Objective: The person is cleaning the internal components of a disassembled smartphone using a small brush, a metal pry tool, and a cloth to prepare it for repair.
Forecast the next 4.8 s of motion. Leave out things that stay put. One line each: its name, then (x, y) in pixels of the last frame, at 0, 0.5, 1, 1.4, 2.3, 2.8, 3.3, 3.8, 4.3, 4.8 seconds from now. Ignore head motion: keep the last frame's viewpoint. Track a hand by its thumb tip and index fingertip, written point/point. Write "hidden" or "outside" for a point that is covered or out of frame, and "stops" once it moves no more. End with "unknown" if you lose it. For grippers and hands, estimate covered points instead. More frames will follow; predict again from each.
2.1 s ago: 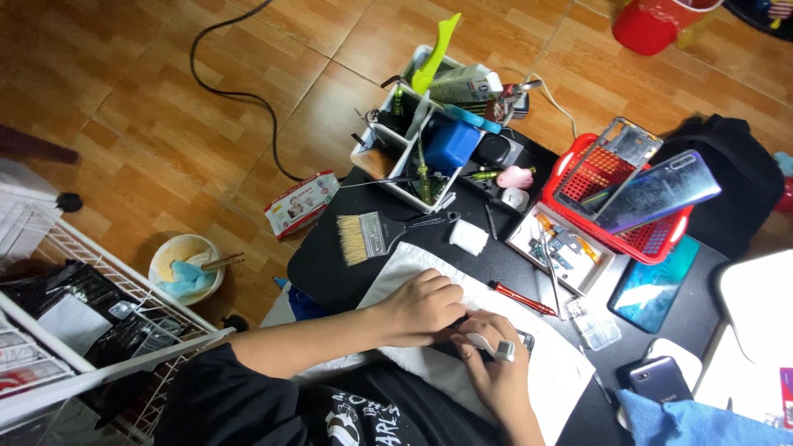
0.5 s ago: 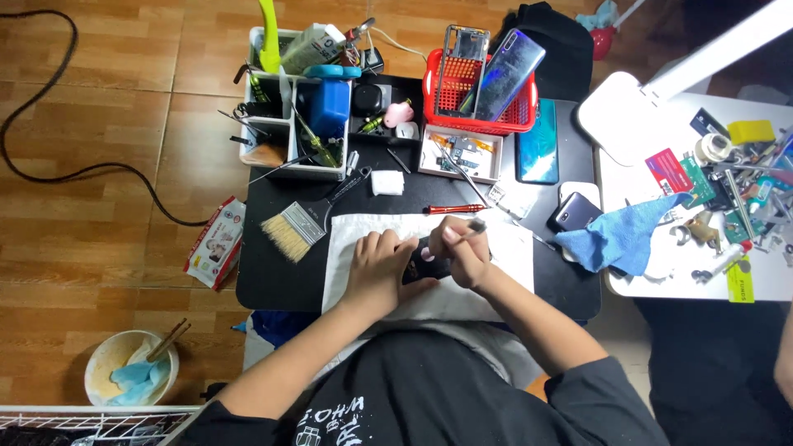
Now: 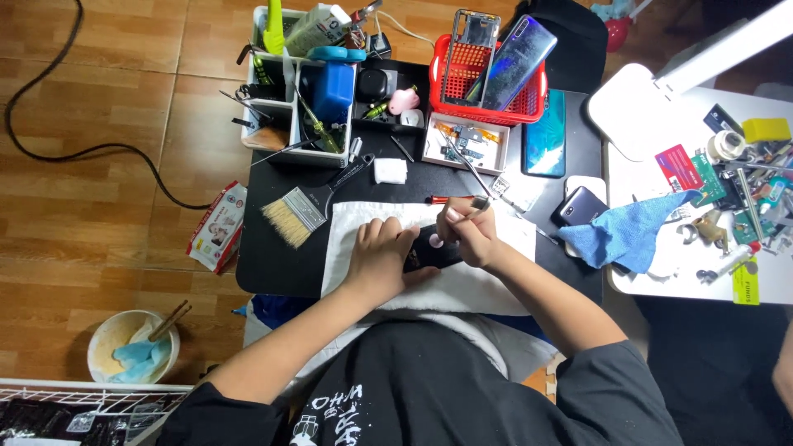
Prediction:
pink and white toothbrush: (456, 223) (479, 208) (464, 245) (456, 258) (480, 294) (475, 281) (472, 274) (476, 280) (471, 281) (507, 254)
disassembled black smartphone: (441, 247) (443, 245) (442, 245) (443, 248) (454, 243) (456, 237) (456, 235) (456, 233) stops
left hand: (438, 273)/(412, 234) (438, 272)/(414, 235) (440, 282)/(412, 236) (434, 275)/(413, 240) (440, 276)/(419, 235) (439, 270)/(420, 230) (425, 267)/(431, 218) (436, 257)/(444, 245) (426, 249)/(438, 229) (456, 244)/(436, 231)
right hand: (449, 210)/(453, 240) (494, 171)/(486, 198) (463, 243)/(467, 262) (448, 258)/(457, 279) (510, 370)/(533, 363) (508, 315)/(502, 309) (508, 310)/(499, 309) (507, 307)/(498, 308) (484, 323)/(489, 305) (558, 251)/(550, 260)

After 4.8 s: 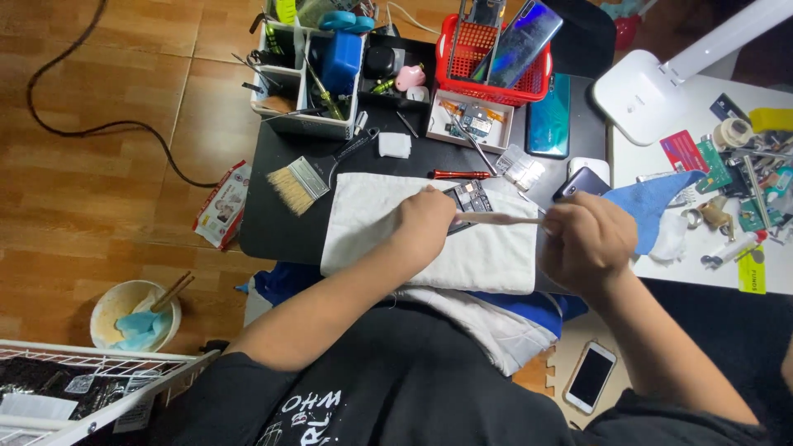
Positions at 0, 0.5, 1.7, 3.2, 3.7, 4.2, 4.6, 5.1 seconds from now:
pink and white toothbrush: (502, 219) (482, 194) (562, 192) (491, 222) (433, 216) (445, 195) (466, 194) (503, 206)
left hand: (454, 220)/(435, 208) (427, 219)/(428, 223) (441, 218)/(434, 220) (431, 246)/(422, 207) (441, 228)/(447, 206) (452, 223)/(445, 201) (464, 213)/(447, 200) (468, 202)/(454, 200)
right hand: (552, 216)/(544, 225) (502, 176)/(504, 183) (669, 189)/(682, 180) (513, 224)/(496, 217) (386, 251)/(395, 262) (400, 249)/(387, 257) (438, 244)/(421, 252) (515, 231)/(498, 251)

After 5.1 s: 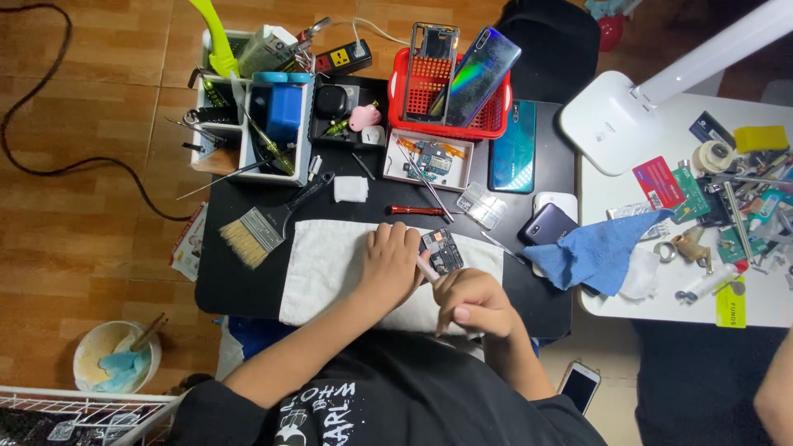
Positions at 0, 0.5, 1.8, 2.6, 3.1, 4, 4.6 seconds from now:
pink and white toothbrush: (440, 285) (456, 260) (400, 226) (451, 248) (438, 239) (472, 274) (473, 272)
disassembled black smartphone: (430, 255) (428, 256) (418, 263) (416, 259) (413, 265) stops
left hand: (427, 251)/(412, 250) (428, 263)/(409, 254) (433, 287)/(409, 243) (415, 297)/(394, 225) (389, 296)/(378, 259) stops
right hand: (449, 317)/(436, 333) (515, 233)/(486, 256) (368, 173)/(381, 188) (503, 231)/(497, 251) (497, 188)/(482, 212) (527, 279)/(527, 270) (419, 267)/(418, 251)

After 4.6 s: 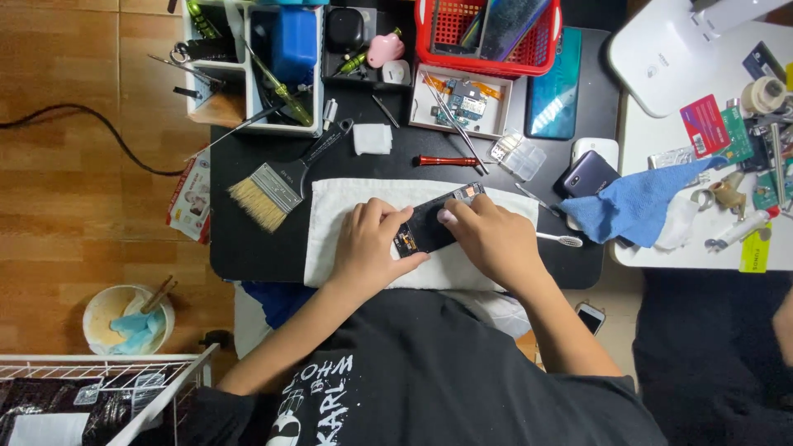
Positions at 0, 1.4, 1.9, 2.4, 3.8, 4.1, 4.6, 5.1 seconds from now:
pink and white toothbrush: (511, 229) (542, 216) (562, 171) (571, 142) (527, 203) (532, 208) (464, 240) (464, 274)
disassembled black smartphone: (440, 221) (441, 220) (441, 221) (439, 222) (451, 216) (453, 216) (465, 213) (465, 213)
left hand: (419, 254)/(408, 213) (421, 252)/(409, 213) (417, 258)/(409, 213) (365, 168)/(371, 144) (442, 247)/(433, 197) (442, 248)/(433, 197) (459, 195)/(477, 219) (470, 274)/(460, 302)
right hand: (452, 225)/(449, 207) (485, 204)/(480, 200) (556, 161)/(569, 125) (564, 143)/(566, 122) (578, 170)/(564, 201) (581, 170)/(568, 201) (452, 265)/(461, 245) (505, 226)/(470, 256)

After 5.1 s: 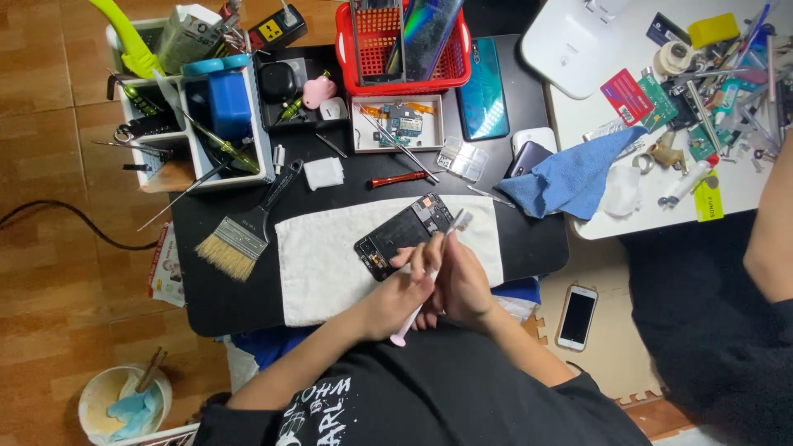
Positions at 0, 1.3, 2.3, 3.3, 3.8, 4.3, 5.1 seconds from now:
pink and white toothbrush: (429, 279) hidden (578, 71) stops
disassembled black smartphone: (404, 235) (404, 235) (404, 235) (404, 235) (389, 226) stops
blue microfiber cloth: (570, 177) (574, 175) (362, 247) (398, 256) (383, 232) (395, 227) (384, 235)
left hand: (436, 278)/(435, 307) (514, 182)/(523, 198) (375, 293)/(397, 263) (414, 297)/(420, 294) (382, 269)/(352, 227) (384, 273)/(360, 233) (379, 271)/(358, 233)

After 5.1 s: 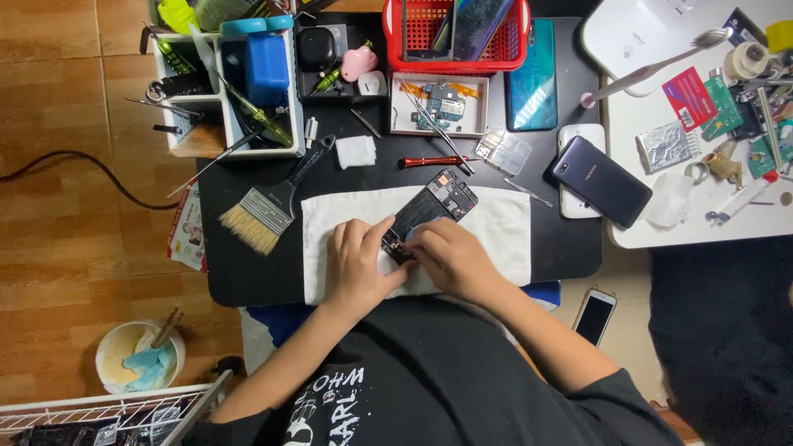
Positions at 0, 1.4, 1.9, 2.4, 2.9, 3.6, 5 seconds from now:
blue microfiber cloth: (421, 230) (462, 168) (464, 192) (411, 219) (422, 237) (415, 240) (427, 271)
left hand: (408, 264)/(391, 223) (420, 263)/(394, 225) (419, 264)/(395, 224) (399, 282)/(365, 232) (396, 270)/(367, 241) (395, 296)/(373, 230) (417, 296)/(392, 272)
right hand: (417, 245)/(414, 245) (455, 182)/(452, 184) (463, 193)/(464, 201) (396, 243)/(406, 238) (414, 262)/(409, 270) (405, 267)/(400, 270) (459, 265)/(460, 261)

